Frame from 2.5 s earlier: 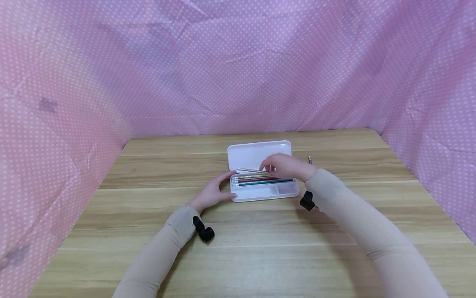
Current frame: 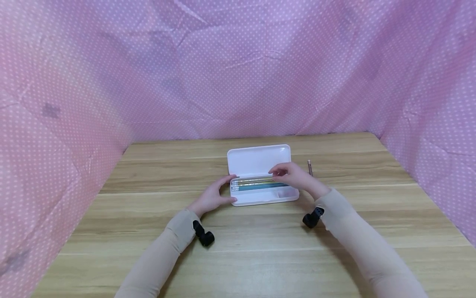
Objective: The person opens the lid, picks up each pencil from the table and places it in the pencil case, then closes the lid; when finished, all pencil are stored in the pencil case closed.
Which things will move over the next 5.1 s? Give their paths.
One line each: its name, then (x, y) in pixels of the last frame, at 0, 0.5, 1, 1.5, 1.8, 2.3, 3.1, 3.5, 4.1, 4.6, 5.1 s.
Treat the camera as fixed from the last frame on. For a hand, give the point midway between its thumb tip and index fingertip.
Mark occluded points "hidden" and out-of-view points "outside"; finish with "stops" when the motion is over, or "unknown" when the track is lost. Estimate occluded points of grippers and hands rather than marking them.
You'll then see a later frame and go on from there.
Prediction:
metallic red pencil: (311, 171) (311, 171) (311, 171) (311, 171) (311, 186) (313, 186) (314, 185) (313, 184) (315, 184) (308, 177) (288, 170)
right hand: (271, 177) (284, 177) (296, 177) (306, 178) (311, 178) (310, 180) (309, 182) (310, 181) (311, 180) (305, 173) (285, 168)

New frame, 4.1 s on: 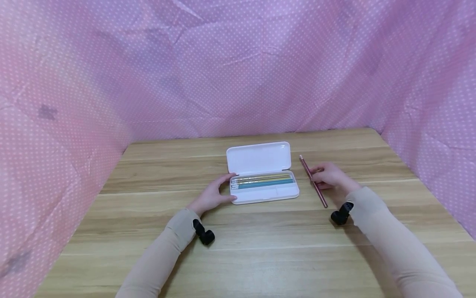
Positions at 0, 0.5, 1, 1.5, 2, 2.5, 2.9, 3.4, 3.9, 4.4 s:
metallic red pencil: (313, 181) (307, 175) (287, 168) (272, 168) (263, 171) (261, 178) stops
right hand: (311, 177) (305, 170) (285, 165) (269, 168) (260, 171) (258, 179) (257, 179) (258, 179) (259, 172) (264, 163)

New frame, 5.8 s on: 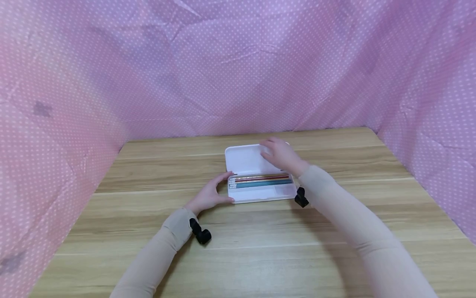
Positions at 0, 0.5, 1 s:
white hinged pencil case: (260, 173) (261, 176) (261, 185)
right hand: (259, 148) (261, 157) (265, 180)

